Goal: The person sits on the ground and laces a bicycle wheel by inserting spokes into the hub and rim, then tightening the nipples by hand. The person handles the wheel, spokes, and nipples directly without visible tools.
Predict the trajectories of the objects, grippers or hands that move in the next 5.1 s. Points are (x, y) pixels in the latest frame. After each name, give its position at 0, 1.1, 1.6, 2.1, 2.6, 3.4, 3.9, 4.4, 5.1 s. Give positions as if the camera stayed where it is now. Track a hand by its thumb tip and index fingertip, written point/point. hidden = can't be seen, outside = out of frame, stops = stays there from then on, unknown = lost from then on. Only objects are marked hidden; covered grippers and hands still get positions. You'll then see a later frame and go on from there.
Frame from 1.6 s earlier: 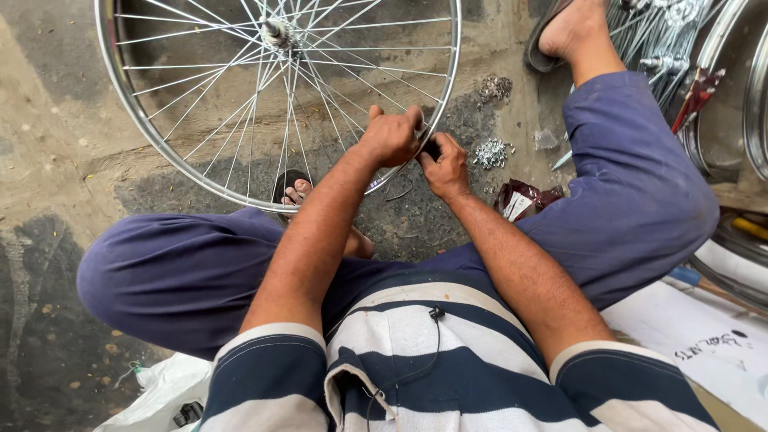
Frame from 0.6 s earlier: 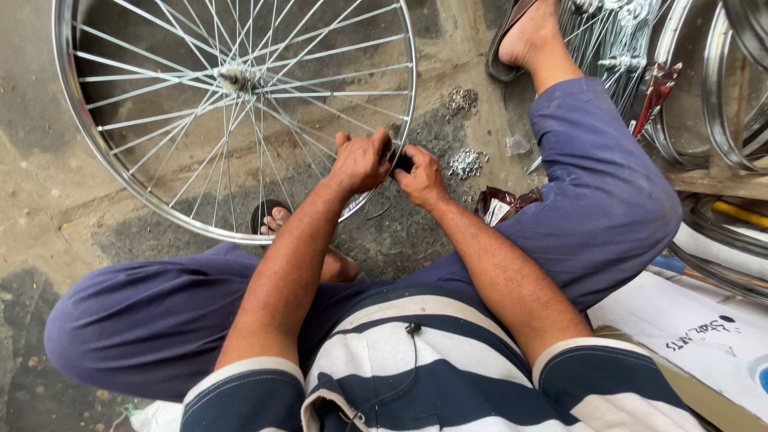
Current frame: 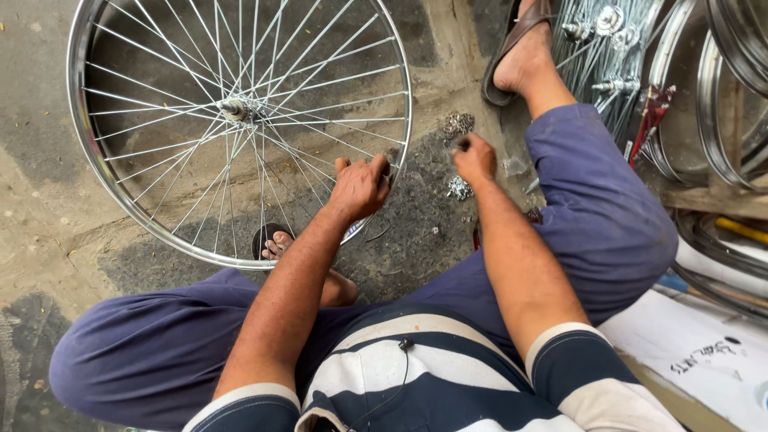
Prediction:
spoked silver bicycle wheel: (240, 109) (239, 112) (236, 116) (239, 115) (231, 119) (213, 113) (213, 113) (213, 113) (221, 133)
left hand: (383, 181)/(382, 171) (389, 181)/(388, 182) (389, 183)/(388, 187) (388, 182)/(389, 180) (394, 179)/(383, 185) (336, 164)/(336, 167) (359, 190)/(358, 177) (355, 187)/(356, 177) (345, 186)/(330, 179)
right hand: (452, 149)/(458, 143) (459, 129)/(459, 121) (469, 129)/(466, 125) (477, 173)/(475, 166) (500, 177)/(498, 179) (464, 146)/(465, 151) (363, 175)/(364, 175) (364, 191)/(362, 181) (370, 205)/(374, 198)

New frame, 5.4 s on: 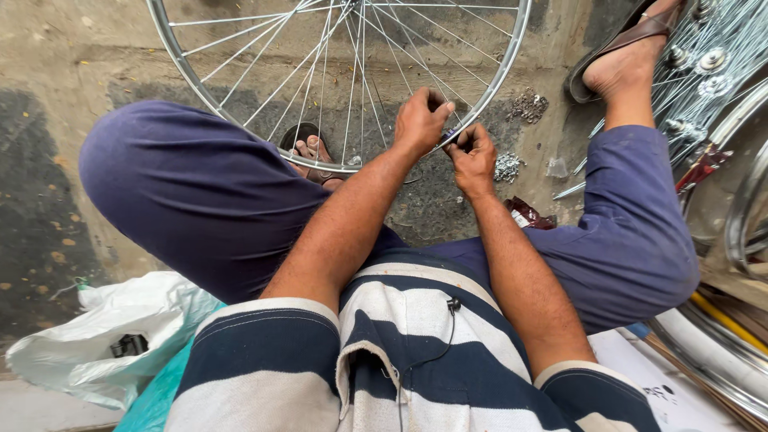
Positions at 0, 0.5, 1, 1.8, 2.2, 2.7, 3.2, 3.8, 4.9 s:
spoked silver bicycle wheel: (346, 10) (339, 8) (342, 8) outside outside outside outside outside outside
left hand: (453, 105)/(439, 104) (449, 106)/(437, 107) (448, 107)/(436, 110) (443, 91)/(428, 87) (388, 50)/(375, 53) (377, 49)/(363, 34) (378, 52)/(366, 30) (381, 62)/(380, 63) (425, 137)/(414, 132)
right hand: (450, 145)/(461, 143) (455, 137)/(468, 137) (456, 138)/(469, 138) (460, 133)/(464, 127) (462, 133)/(464, 127) (469, 132)/(473, 122) (469, 134)/(473, 123) (471, 132)/(475, 122) (471, 123)/(475, 116)

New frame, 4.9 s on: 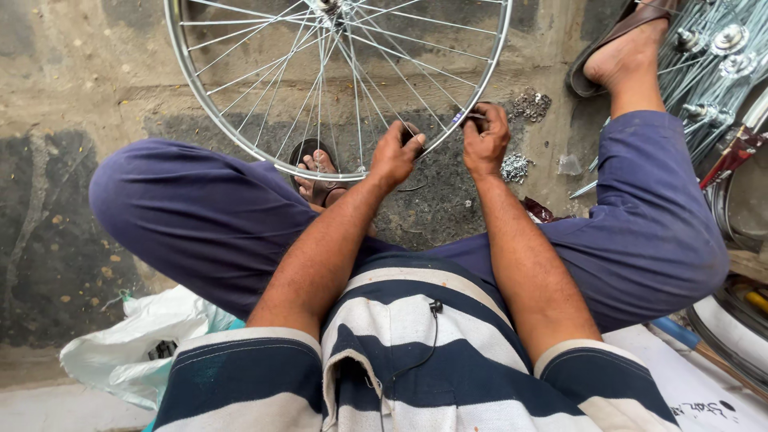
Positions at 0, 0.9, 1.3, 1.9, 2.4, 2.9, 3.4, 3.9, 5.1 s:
spoked silver bicycle wheel: (331, 10) outside outside (325, 13) (321, 8) (319, 27) (319, 35) (330, 61) (315, 34)
left hand: (423, 137)/(412, 133) (448, 114)/(439, 112) (452, 111)/(442, 110) (449, 110)/(439, 109) (451, 111)/(440, 109) (446, 111)/(435, 110) (445, 110)/(435, 109) (442, 104)/(433, 104) (447, 115)/(428, 99)
right hand: (469, 118)/(472, 111) (525, 132)/(531, 125) (529, 134)/(531, 130) (540, 158)/(537, 154) (521, 163)/(529, 165) (518, 121)/(515, 124) (492, 117)/(492, 112) (458, 135)/(460, 126) (470, 137)/(475, 130)

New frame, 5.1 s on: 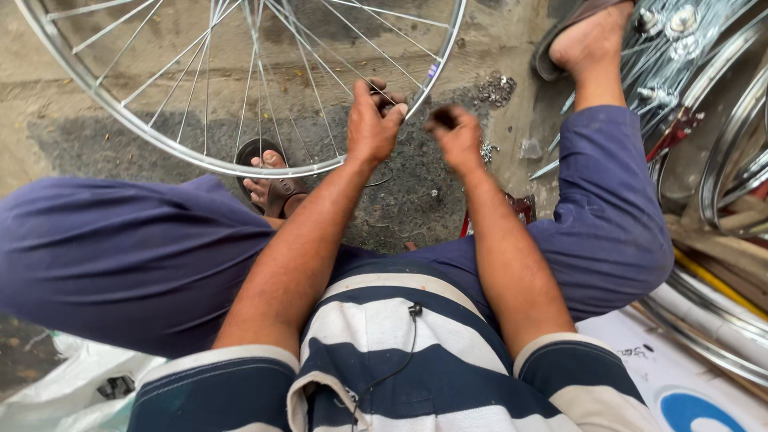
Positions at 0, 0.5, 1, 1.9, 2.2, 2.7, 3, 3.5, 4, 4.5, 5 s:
spoked silver bicycle wheel: (240, 12) outside outside outside outside outside outside outside stops
left hand: (403, 106)/(380, 88) (407, 109)/(382, 88) (412, 104)/(386, 84) (418, 106)/(391, 76) (412, 101)/(382, 78) (417, 93)/(403, 82) (417, 94)/(408, 89) (442, 88)/(440, 81) (450, 114)/(454, 108) stops
right hand: (427, 126)/(431, 118) (472, 138)/(476, 134) (523, 150)/(527, 152) (503, 104)/(509, 94) (505, 105)/(508, 105) (496, 120)/(501, 117) (492, 113)/(499, 111) (466, 90)/(468, 85) (459, 135)/(467, 128) (464, 125)/(463, 115) (459, 128)/(458, 120)

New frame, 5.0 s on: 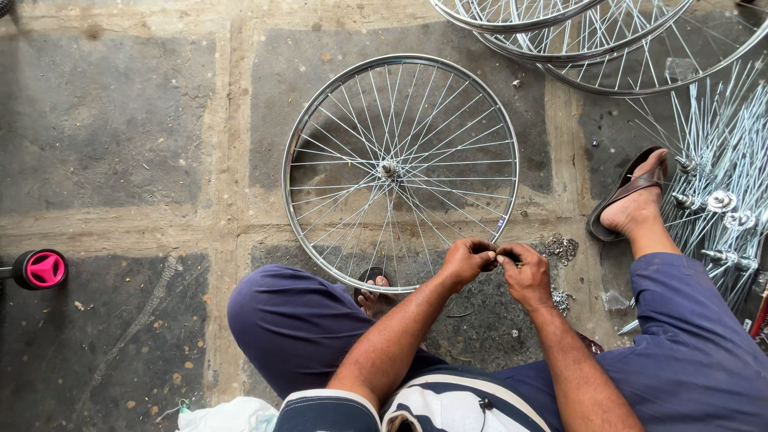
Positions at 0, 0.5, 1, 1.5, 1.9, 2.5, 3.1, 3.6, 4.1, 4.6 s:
spoked silver bicycle wheel: (391, 169) (390, 170) (377, 172) (381, 171) (380, 160) (386, 163) (388, 164) (392, 165) (409, 165) (423, 171)
left hand: (494, 253)/(497, 251) (449, 254)/(436, 248) (458, 247)/(450, 245) (459, 244)/(451, 243) (460, 244)/(452, 242) (469, 254)/(457, 242) (472, 252)/(460, 237) (468, 246)/(453, 232) (463, 254)/(449, 239) (470, 260)/(460, 246)
right hand: (500, 257)/(499, 252) (494, 254)/(496, 251) (468, 266)/(477, 259) (466, 263)/(481, 262) (470, 262)/(482, 260) (469, 266)/(474, 262) (474, 284)/(481, 272) (549, 428)/(556, 401) outside (575, 315)/(580, 293)

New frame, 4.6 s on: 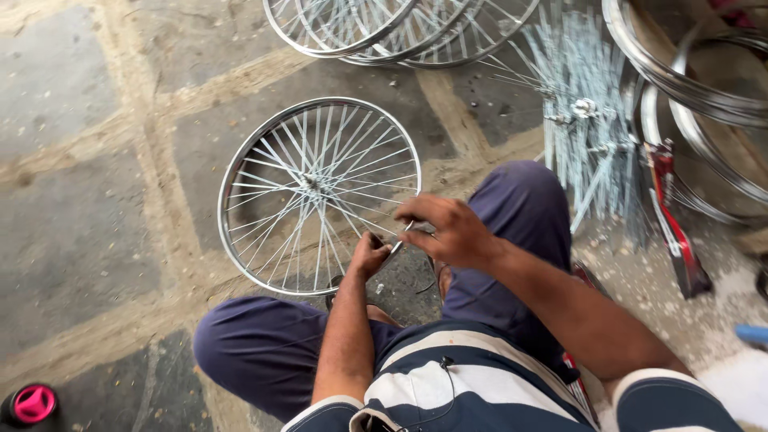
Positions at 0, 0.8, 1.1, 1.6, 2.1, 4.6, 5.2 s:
spoked silver bicycle wheel: (314, 185) (318, 172) (309, 187) (312, 132) outside outside outside
bare chrome wheel rim: hidden hidden hidden hidden hidden outside (236, 141)
left hand: (392, 245)/(382, 237) (343, 214)/(325, 201) (238, 203)/(235, 204) (191, 211)/(184, 211) (189, 203)/(182, 201) (92, 327)/(90, 327) (316, 237)/(285, 220)
right hand: (401, 235)/(400, 218) (386, 238)/(393, 193) (385, 241)/(387, 213) (388, 204)/(410, 165) outside outside (254, 71)/(253, 76)

